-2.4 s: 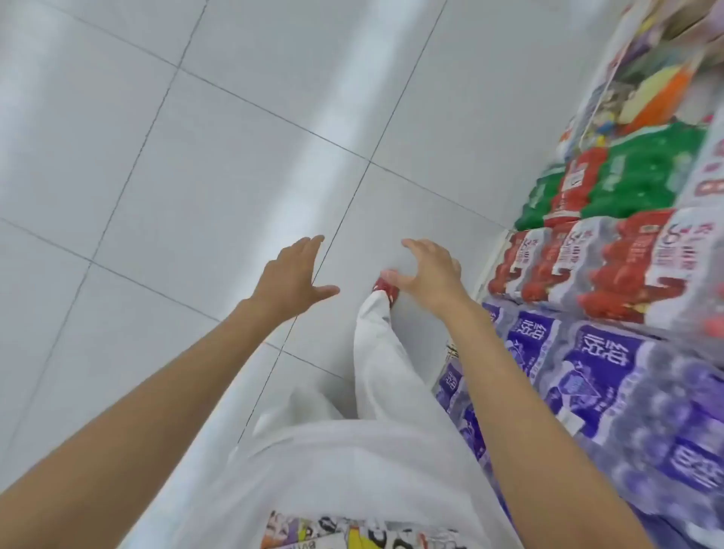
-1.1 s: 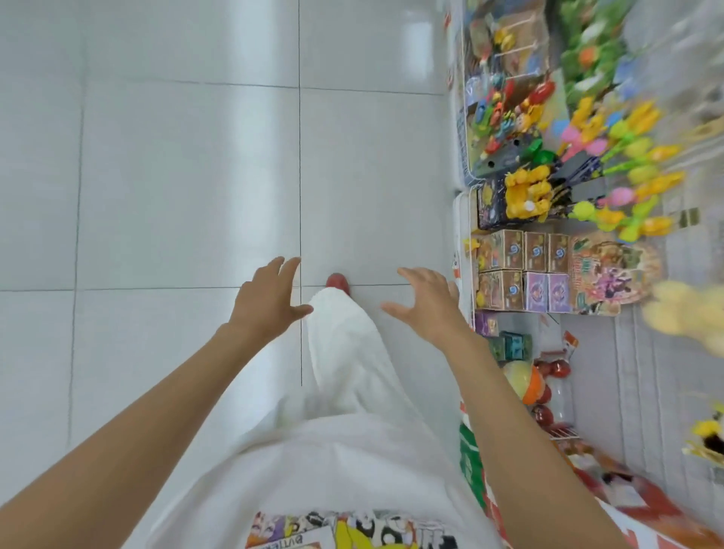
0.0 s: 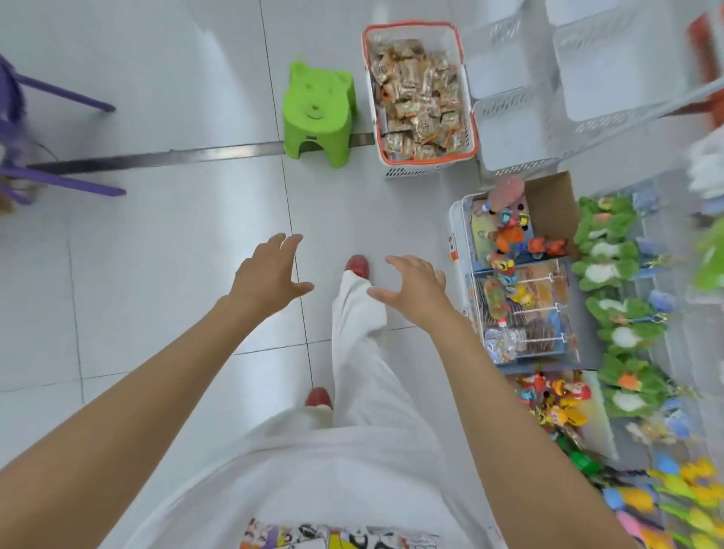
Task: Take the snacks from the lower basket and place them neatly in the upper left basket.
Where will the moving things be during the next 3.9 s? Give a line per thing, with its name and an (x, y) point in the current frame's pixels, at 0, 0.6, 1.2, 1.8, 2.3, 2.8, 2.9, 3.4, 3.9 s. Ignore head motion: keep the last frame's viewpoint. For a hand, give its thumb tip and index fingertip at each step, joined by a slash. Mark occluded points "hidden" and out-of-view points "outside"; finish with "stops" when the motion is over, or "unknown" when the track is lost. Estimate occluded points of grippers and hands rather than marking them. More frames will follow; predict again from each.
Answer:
left hand: (310, 283)/(295, 234) outside outside outside (433, 76)/(457, 67) (437, 78)/(457, 68) (441, 72)/(458, 62) (441, 63)/(436, 64) (441, 59)/(445, 66)
right hand: (371, 288)/(387, 261) (348, 35)/(368, 25) outside (413, 26)/(434, 50) (438, 97)/(462, 101) (454, 98)/(454, 102) (461, 92)/(459, 94) (432, 105)/(444, 113) (435, 50)/(438, 48)

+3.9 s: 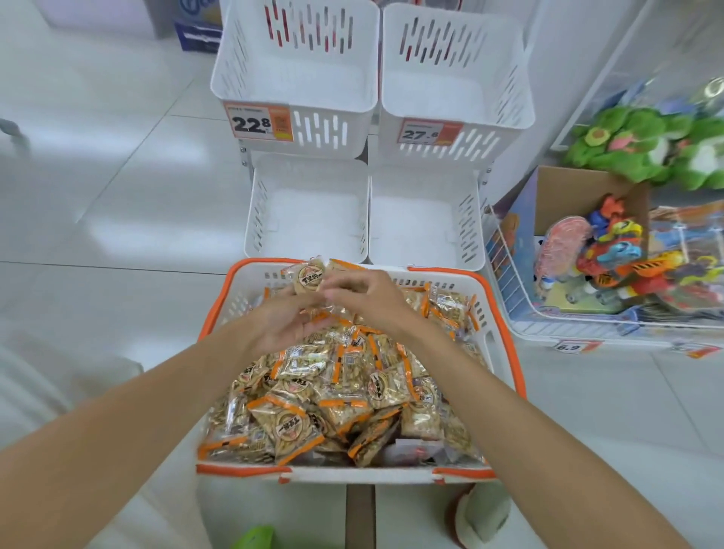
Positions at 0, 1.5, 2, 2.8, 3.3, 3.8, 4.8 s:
bunch of orange-edged snack packets: (313, 281) (336, 256) (295, 88) (245, 104) (250, 96) stops
left hand: (327, 290)/(330, 287) (337, 258)/(344, 261) (305, 125)/(291, 78) (265, 116)/(237, 69) (314, 170)/(290, 127) (337, 290)/(322, 262) (373, 296)/(338, 273)
right hand: (324, 295)/(319, 287) (346, 261)/(354, 236) (291, 103)/(292, 80) (252, 106)/(250, 107) (321, 155)/(319, 140) (403, 305)/(391, 295) (387, 292)/(393, 267)

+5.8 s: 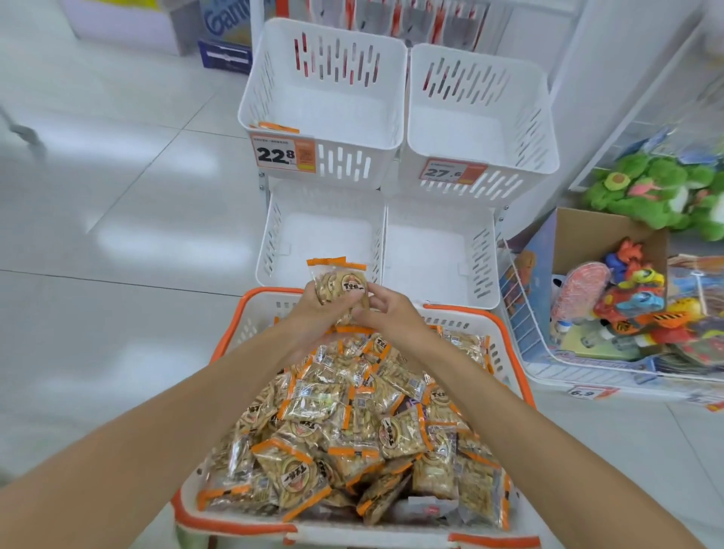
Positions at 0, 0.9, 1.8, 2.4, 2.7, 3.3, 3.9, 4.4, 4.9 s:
bunch of orange-edged snack packets: (340, 289) (310, 80) (278, 117) stops
bunch of orange-edged snack packets: hidden hidden hidden (338, 340) (361, 314) (332, 319) (316, 316) (315, 306) (338, 231)
left hand: (364, 295)/(338, 283) (303, 120)/(271, 66) (319, 197)/(293, 164) (332, 352)/(327, 310) (351, 321)/(352, 316) (348, 322)/(336, 313) (335, 329)/(313, 311) (324, 318)/(315, 303) (355, 258)/(338, 229)
right hand: (353, 313)/(353, 285) (304, 97)/(307, 72) (337, 197)/(332, 184) (356, 359)/(357, 354) (384, 295)/(374, 318) (412, 331)/(405, 342) (385, 353)/(390, 327) (366, 308)/(366, 301) (339, 230)/(336, 216)

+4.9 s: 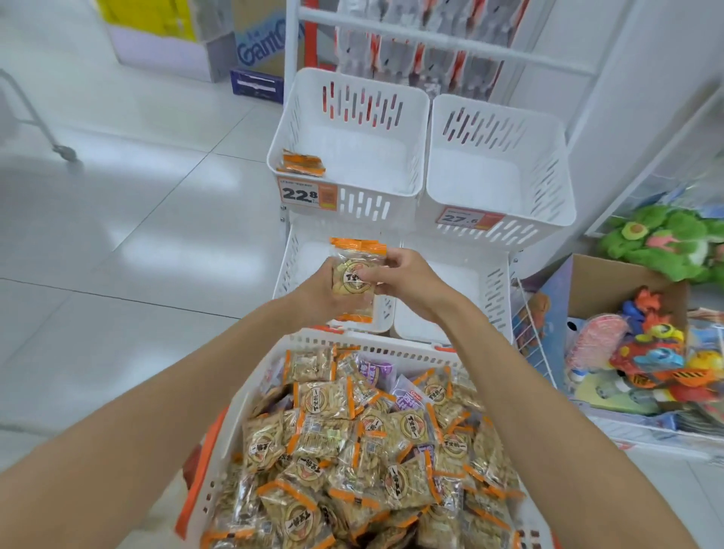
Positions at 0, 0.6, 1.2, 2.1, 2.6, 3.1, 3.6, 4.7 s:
bunch of orange-edged snack packets: (356, 278) (336, 112) (306, 144) stops
bunch of orange-edged snack packets: (309, 364) hidden hidden (312, 371) (299, 364) (291, 377) (347, 367) (348, 365)
left hand: (371, 303)/(355, 271) (321, 176)/(299, 121) (322, 174)/(303, 136) (322, 385)/(311, 355) (304, 368)/(300, 352) (295, 349)/(300, 355) (350, 365)/(328, 331) (345, 333)/(354, 345)
right hand: (357, 277)/(354, 261) (328, 132)/(338, 111) (314, 145)/(322, 131) (361, 394)/(366, 404) (323, 386)/(319, 353) (366, 350)/(362, 346) (361, 366)/(366, 355) (357, 350)/(360, 354)

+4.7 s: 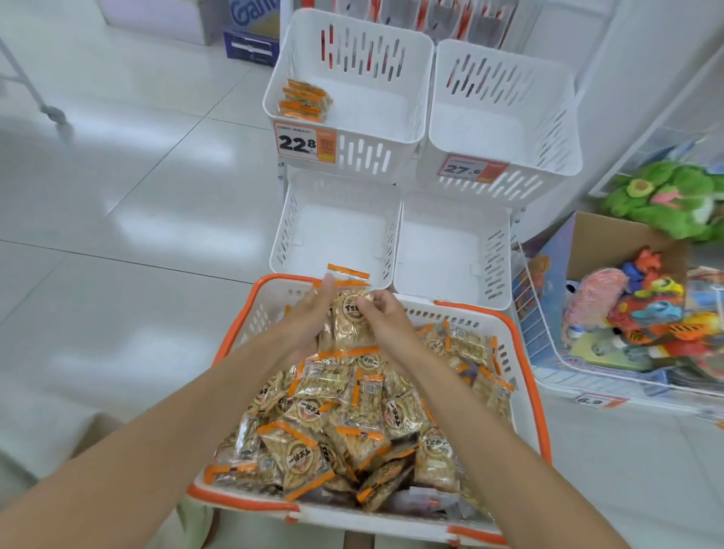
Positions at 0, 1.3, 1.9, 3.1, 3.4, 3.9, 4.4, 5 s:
bunch of orange-edged snack packets: (347, 311) (311, 78) (311, 83) (316, 73) stops
bunch of orange-edged snack packets: hidden hidden hidden hidden hidden (318, 322) (336, 322) (332, 324)
left hand: (344, 278)/(353, 295) (324, 106)/(305, 60) (322, 106)/(304, 48) (315, 129)/(298, 89) (350, 274)/(338, 251) (328, 340)/(326, 316) (358, 339)/(331, 301) (343, 307)/(328, 317)
right hand: (356, 299)/(360, 304) (310, 88)/(315, 69) (307, 82)/(311, 69) (342, 113)/(348, 88) (371, 279)/(367, 264) (367, 321)/(369, 324) (376, 350)/(385, 328) (381, 308)/(389, 312)

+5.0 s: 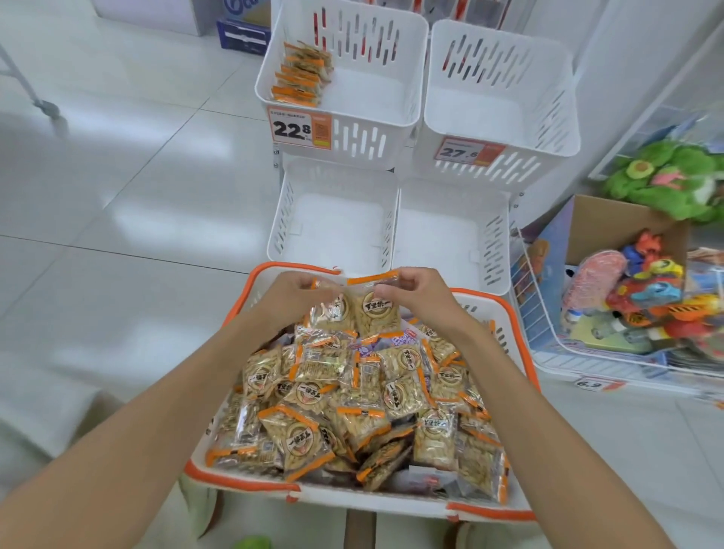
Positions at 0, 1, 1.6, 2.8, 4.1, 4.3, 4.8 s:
bunch of orange-edged snack packets: (329, 309) (339, 311) (351, 294) (347, 95) (324, 105) stops
orange-edged snack packet: hidden hidden hidden hidden (307, 303) (302, 313) (310, 287)
orange-edged snack packet: hidden hidden hidden hidden (323, 361) (320, 360) (359, 346)
left hand: (340, 292)/(325, 303) (340, 320)/(325, 303) (351, 296)/(326, 270) (327, 98)/(303, 83) (318, 284)/(306, 270) (304, 317)/(300, 297) (321, 307)/(315, 305)
right hand: (377, 291)/(385, 295) (417, 354)/(415, 349) (375, 294)/(378, 290) (345, 118)/(350, 98) (349, 318)/(348, 307) (329, 381)/(326, 338) (346, 367)/(358, 332)

